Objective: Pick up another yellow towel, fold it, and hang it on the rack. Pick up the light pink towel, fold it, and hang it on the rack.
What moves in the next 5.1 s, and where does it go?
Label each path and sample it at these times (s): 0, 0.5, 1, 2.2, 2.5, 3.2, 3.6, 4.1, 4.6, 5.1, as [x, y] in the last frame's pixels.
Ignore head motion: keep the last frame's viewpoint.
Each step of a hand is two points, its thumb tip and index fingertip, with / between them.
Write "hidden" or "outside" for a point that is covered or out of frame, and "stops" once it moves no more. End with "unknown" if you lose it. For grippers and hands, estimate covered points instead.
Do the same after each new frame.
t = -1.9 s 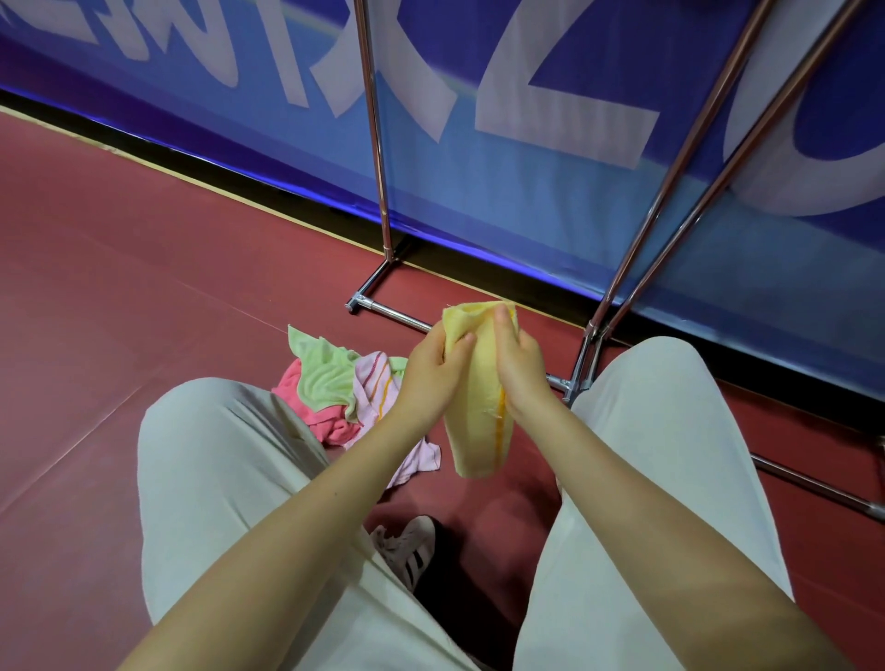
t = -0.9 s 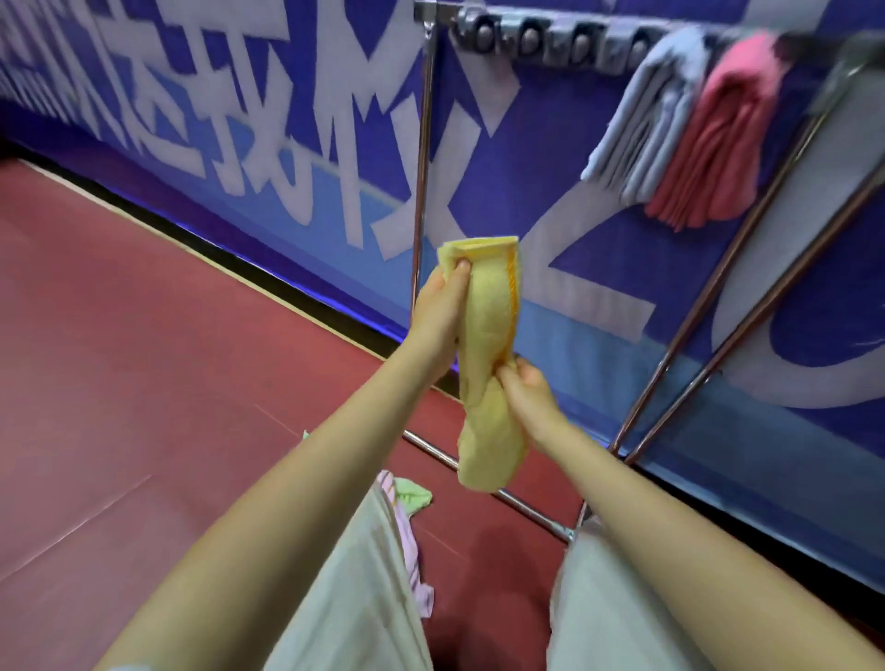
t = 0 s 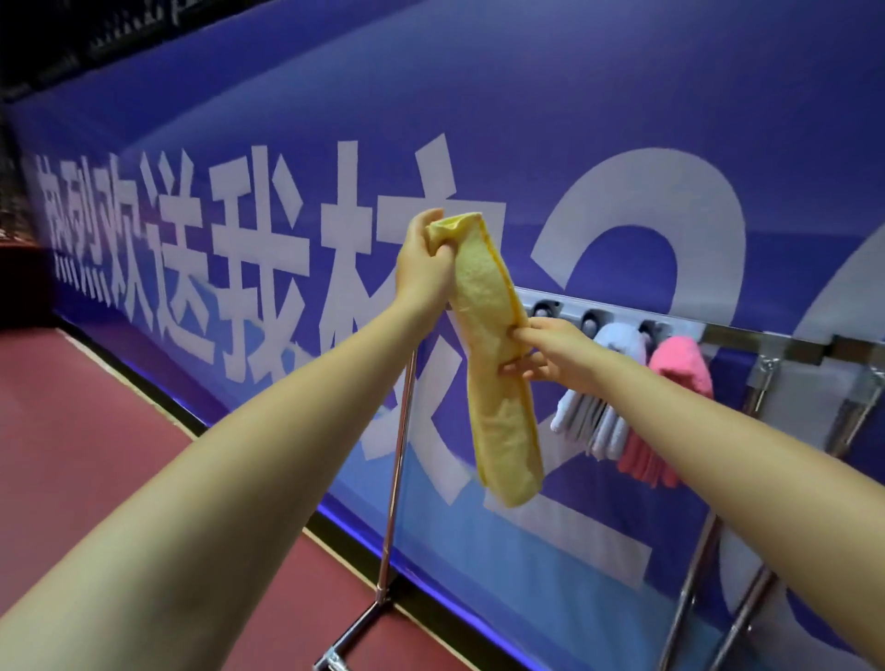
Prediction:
yellow towel with orange stripe: [495, 357] [529, 318] [561, 344] [556, 378] [546, 376] [533, 375] [543, 372] stops
left hand: [449, 242]/[440, 212] [453, 269]/[452, 231] [491, 327]/[499, 311] [533, 389]/[546, 398] [541, 345]/[558, 358] [514, 321]/[539, 328] [429, 396]/[444, 429] [338, 631]/outside outside outside
right hand: [509, 333]/[498, 336] [544, 298]/[544, 306] [566, 310]/[575, 321] [564, 305]/[569, 324] [568, 309]/[574, 333] [572, 317]/[560, 330] [494, 435]/[491, 471] outside outside outside

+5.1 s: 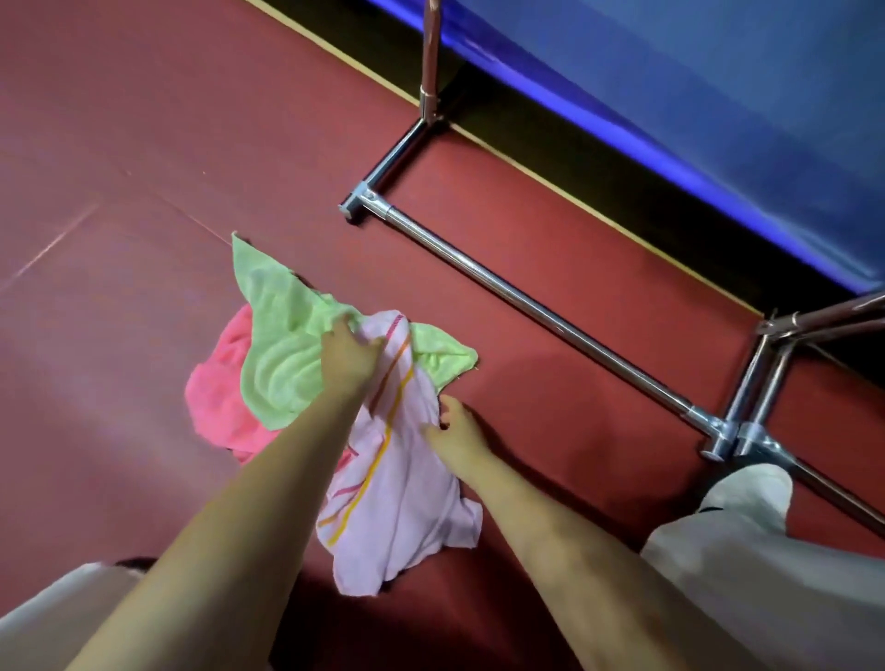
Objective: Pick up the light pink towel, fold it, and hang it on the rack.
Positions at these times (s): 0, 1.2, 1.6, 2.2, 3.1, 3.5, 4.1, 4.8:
light pink striped towel: [394, 463] outside hidden hidden hidden outside hidden outside

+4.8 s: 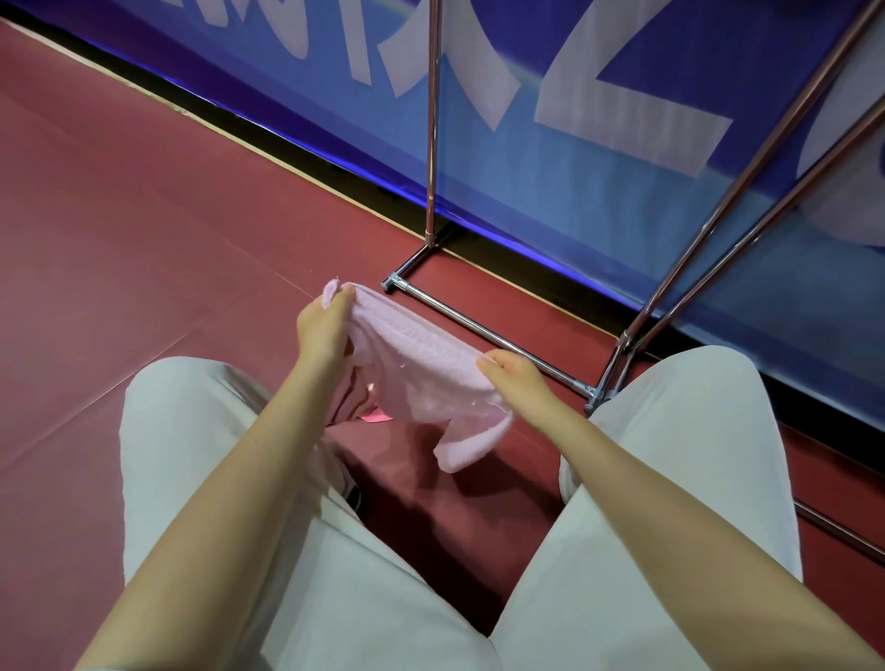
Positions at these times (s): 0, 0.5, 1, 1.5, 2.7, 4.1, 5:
light pink striped towel: [419, 374] [472, 403] [477, 404] [464, 401] [443, 402] [456, 399] [473, 394]
left hand: [350, 292]/[347, 282] [425, 309]/[448, 325] [464, 324]/[477, 314] [429, 313]/[434, 307] [369, 299]/[392, 347] [447, 315]/[460, 325] [481, 323]/[494, 342]
right hand: [481, 361]/[487, 376] [484, 334]/[473, 345] [493, 335]/[481, 338] [472, 358]/[492, 369] [513, 347]/[502, 351] [466, 342]/[463, 347] [485, 322]/[497, 337]

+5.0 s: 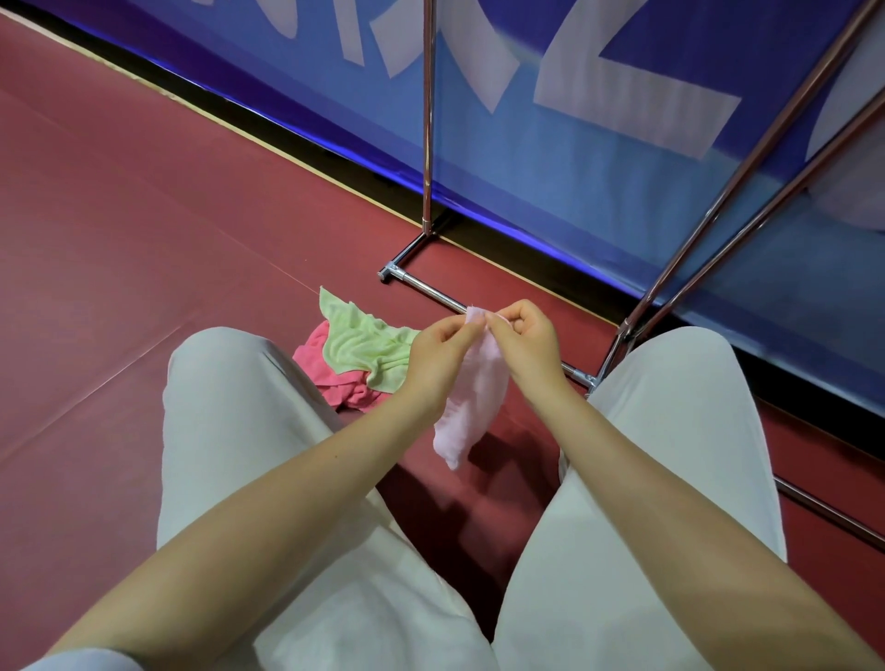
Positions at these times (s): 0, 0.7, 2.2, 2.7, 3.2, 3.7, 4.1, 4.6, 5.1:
light pink striped towel: [473, 387] [431, 376] [383, 349] [392, 338] [425, 341] [456, 373] [462, 373] [456, 366] [449, 378]
left hand: [480, 315]/[494, 334] [432, 289]/[437, 310] [266, 248]/[273, 244] [261, 244]/[273, 246] [283, 267]/[291, 279] [378, 301]/[380, 299] [443, 306]/[458, 314] [447, 308]/[467, 308] [455, 289]/[474, 299]
right hand: [484, 313]/[497, 329] [448, 345]/[456, 352] [500, 355]/[486, 351] [509, 335]/[514, 342] [548, 284]/[539, 308] [537, 307]/[526, 307] [483, 309]/[481, 317] [476, 313]/[463, 308] [482, 300]/[470, 298]

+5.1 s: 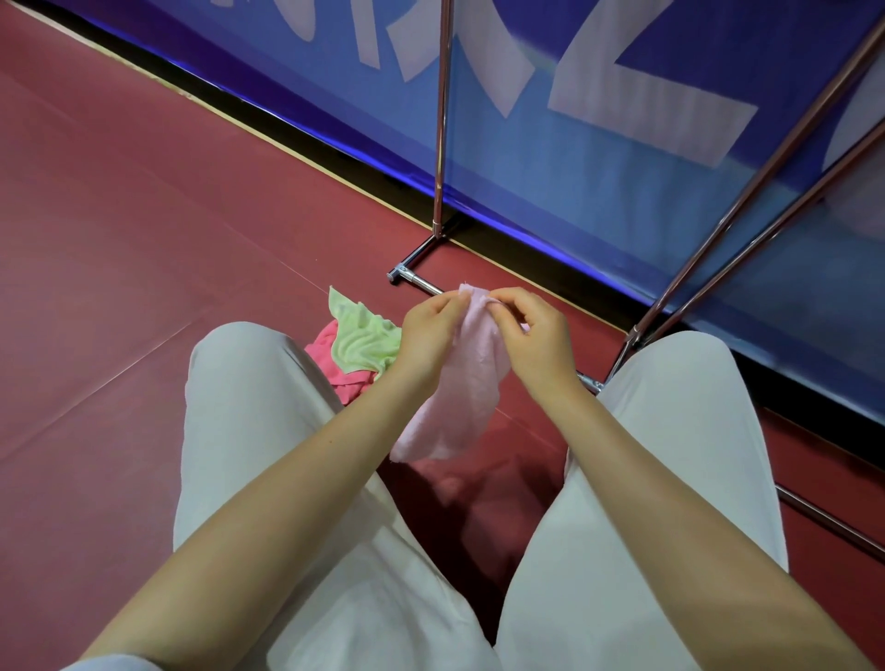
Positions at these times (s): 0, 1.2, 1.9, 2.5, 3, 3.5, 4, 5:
light pink striped towel: [459, 380] [437, 351] [443, 368] [438, 337] [451, 344] [473, 353] [484, 369] [465, 370]
left hand: [467, 292]/[486, 302] [422, 271]/[431, 288] [452, 285]/[465, 292] [393, 253]/[410, 270] [401, 252]/[399, 290] [424, 285]/[427, 323] [461, 288]/[471, 324] [450, 287]/[482, 301]
right hand: [494, 303]/[482, 301] [474, 337]/[471, 327] [487, 337]/[487, 338] [482, 315]/[482, 310] [512, 287]/[509, 304] [524, 298]/[521, 303] [517, 300]/[520, 304] [484, 305]/[484, 302]

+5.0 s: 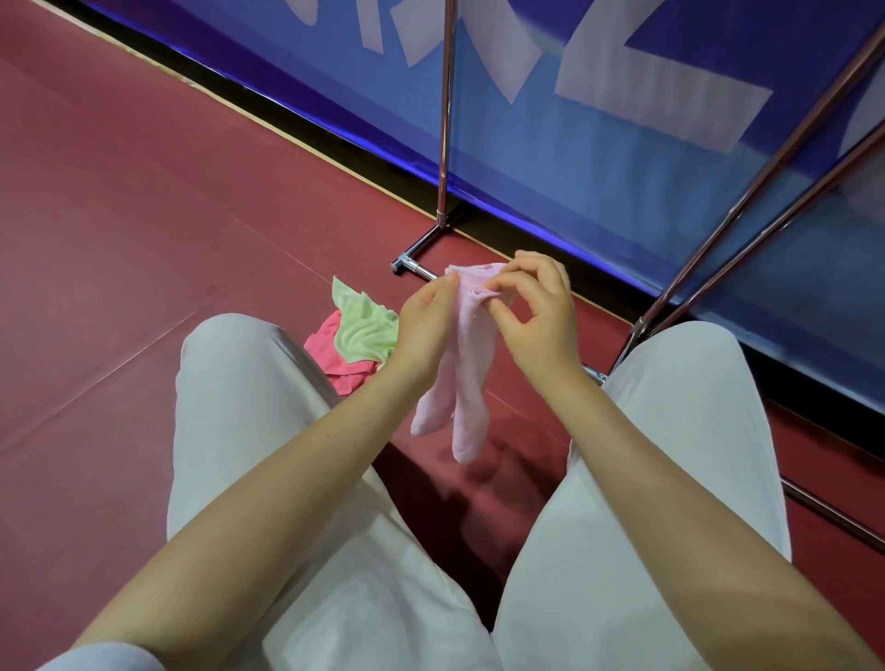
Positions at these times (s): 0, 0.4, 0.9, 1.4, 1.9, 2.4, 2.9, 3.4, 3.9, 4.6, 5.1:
light pink striped towel: [466, 360] [474, 355] [459, 346] [418, 320] [394, 308] [449, 127] outside outside outside outside outside
left hand: [452, 275]/[484, 290] [475, 273]/[509, 290] [438, 248]/[461, 273] [368, 217]/[395, 224] [327, 205]/[361, 211] outside outside outside outside outside outside
right hand: [486, 294]/[486, 291] [486, 284]/[492, 281] [462, 314]/[468, 307] [419, 376]/[428, 359] [402, 404]/[419, 385] [463, 172]/[464, 173] outside outside outside outside outside

